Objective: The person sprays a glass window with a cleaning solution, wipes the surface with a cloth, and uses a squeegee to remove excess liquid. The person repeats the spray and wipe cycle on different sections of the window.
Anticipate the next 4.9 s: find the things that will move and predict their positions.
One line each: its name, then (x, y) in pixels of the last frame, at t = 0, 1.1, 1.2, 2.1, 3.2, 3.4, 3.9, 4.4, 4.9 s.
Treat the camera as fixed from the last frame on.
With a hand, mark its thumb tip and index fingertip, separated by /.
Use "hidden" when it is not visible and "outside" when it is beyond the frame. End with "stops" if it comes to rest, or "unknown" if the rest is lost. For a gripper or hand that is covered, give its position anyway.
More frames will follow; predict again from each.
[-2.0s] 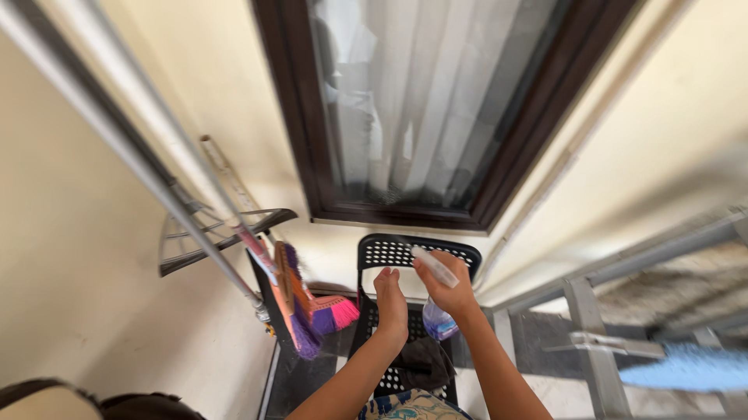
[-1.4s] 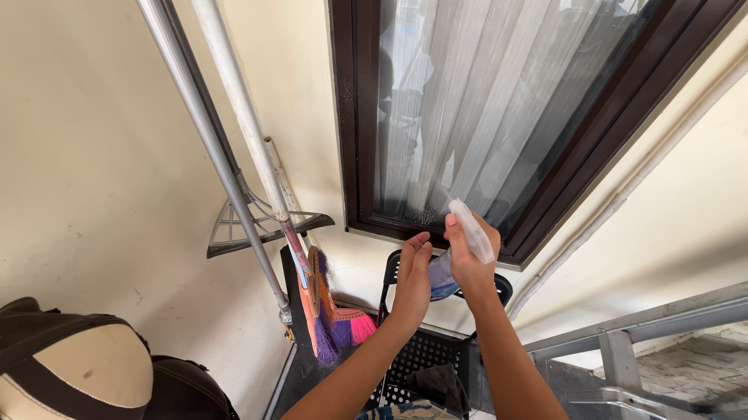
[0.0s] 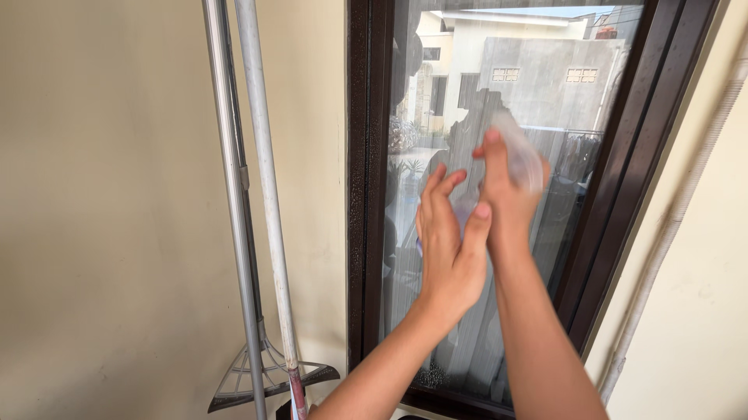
clear spray bottle with purple label: (482, 196) (697, 142) (702, 168) outside outside outside outside outside outside
left hand: (485, 207)/(459, 174) (737, 180)/(695, 126) (747, 201)/(711, 146) (621, 402)/(620, 372) outside outside outside outside outside
right hand: (493, 130)/(482, 151) outside outside (660, 361)/(642, 382) outside outside outside outside outside

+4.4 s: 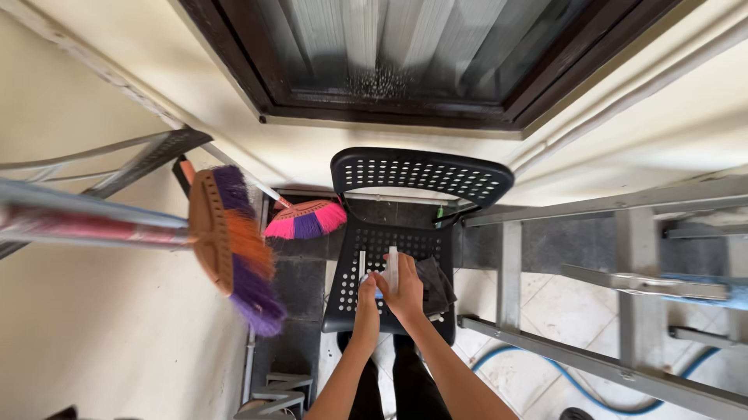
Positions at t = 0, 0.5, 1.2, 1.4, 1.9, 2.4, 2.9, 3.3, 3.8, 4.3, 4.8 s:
clear spray bottle with purple label: (383, 280) (390, 242) (402, 253) (402, 253) (402, 253) (402, 253) (402, 253) (402, 253) (402, 253) (565, 272) (703, 256)
squeegee with black handle: (362, 271) (362, 271) (362, 271) (379, 285) (429, 300) (672, 311) (673, 285) (697, 298) stops
left hand: (367, 282)/(375, 275) (364, 273)/(371, 269) (375, 307)/(368, 293) (376, 300)/(368, 294) (417, 314)/(416, 293) (535, 296)/(534, 279) (651, 328)/(642, 307) (602, 320)/(598, 301) (456, 272)/(453, 261) (486, 271)/(486, 258) (610, 305)/(618, 293)
right hand: (374, 273)/(388, 256) (383, 241)/(399, 227) (407, 284)/(414, 263) (400, 287)/(406, 276) (434, 326)/(437, 315) (624, 333)/(635, 338) (628, 300)/(648, 302) (634, 304)/(666, 303) (415, 264)/(417, 236) (546, 272)/(574, 266) (687, 261)/(718, 270)

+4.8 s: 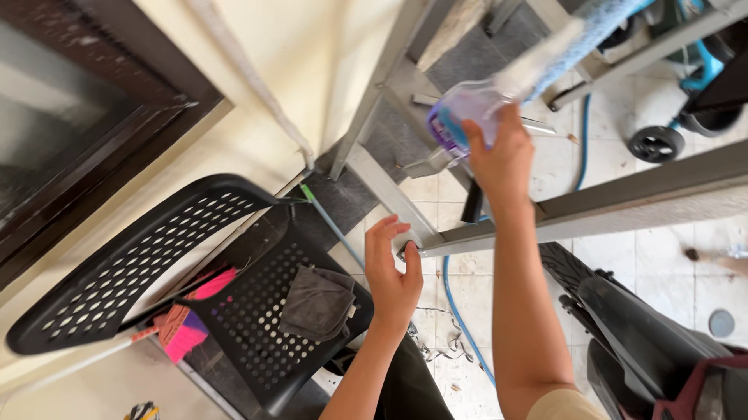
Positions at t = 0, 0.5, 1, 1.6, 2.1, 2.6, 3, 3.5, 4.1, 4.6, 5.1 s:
dark gray cloth: (317, 303) (317, 303) (317, 303) (321, 301) (299, 338) (128, 392) outside hidden hidden hidden hidden
left hand: (410, 244)/(406, 228) (428, 237)/(427, 218) (377, 252)/(370, 235) (277, 337)/(266, 328) (256, 372)/(245, 360) outside unknown
right hand: (466, 123)/(500, 109) (464, 127)/(496, 105) (450, 198)/(486, 176) (342, 300)/(348, 276) (308, 343)/(308, 330) (191, 419)/(177, 366) outside unknown

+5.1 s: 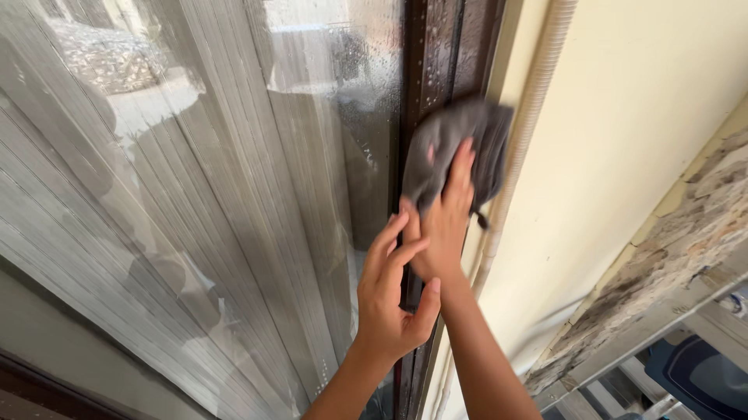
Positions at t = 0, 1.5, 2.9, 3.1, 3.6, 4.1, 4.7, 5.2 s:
dark gray cloth: (456, 154) (476, 89) hidden outside outside hidden hidden hidden
left hand: (435, 280)/(423, 243) (513, 228)/(473, 134) outside unknown
right hand: (404, 198)/(430, 152) (415, 116)/(455, 55) unknown

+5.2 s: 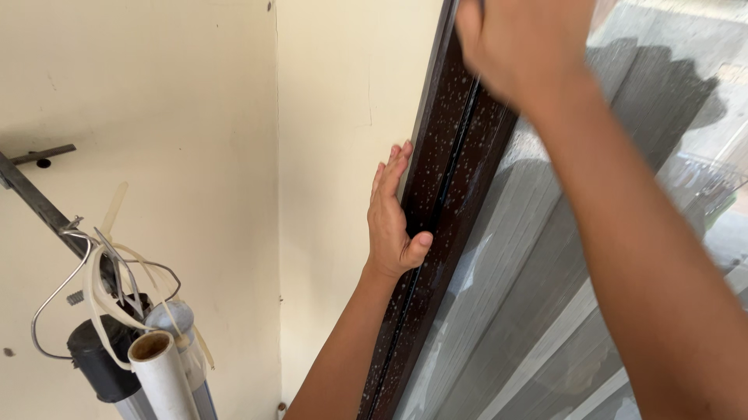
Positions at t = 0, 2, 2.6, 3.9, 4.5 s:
dark gray cloth: hidden hidden (433, 160) (411, 290) (411, 231)
left hand: (428, 227)/(401, 154) (393, 257)/(338, 198) (379, 285)/(327, 232) (358, 308)/(341, 254) (359, 317)/(342, 262)

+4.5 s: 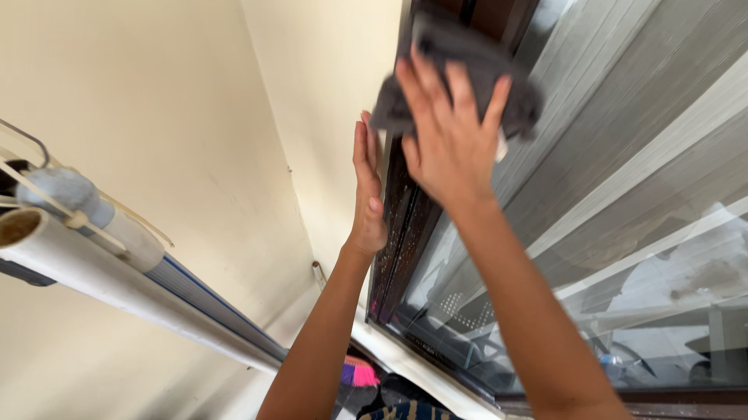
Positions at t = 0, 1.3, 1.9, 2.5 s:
dark gray cloth: (458, 84) (425, 203) (416, 217) (493, 95)
left hand: (373, 200)/(356, 120) (368, 218)/(361, 157) (360, 227)/(351, 163) (366, 228)/(361, 167)
right hand: (410, 136)/(405, 70) (399, 226)/(391, 187) (395, 239)/(385, 209) (427, 124)/(468, 75)

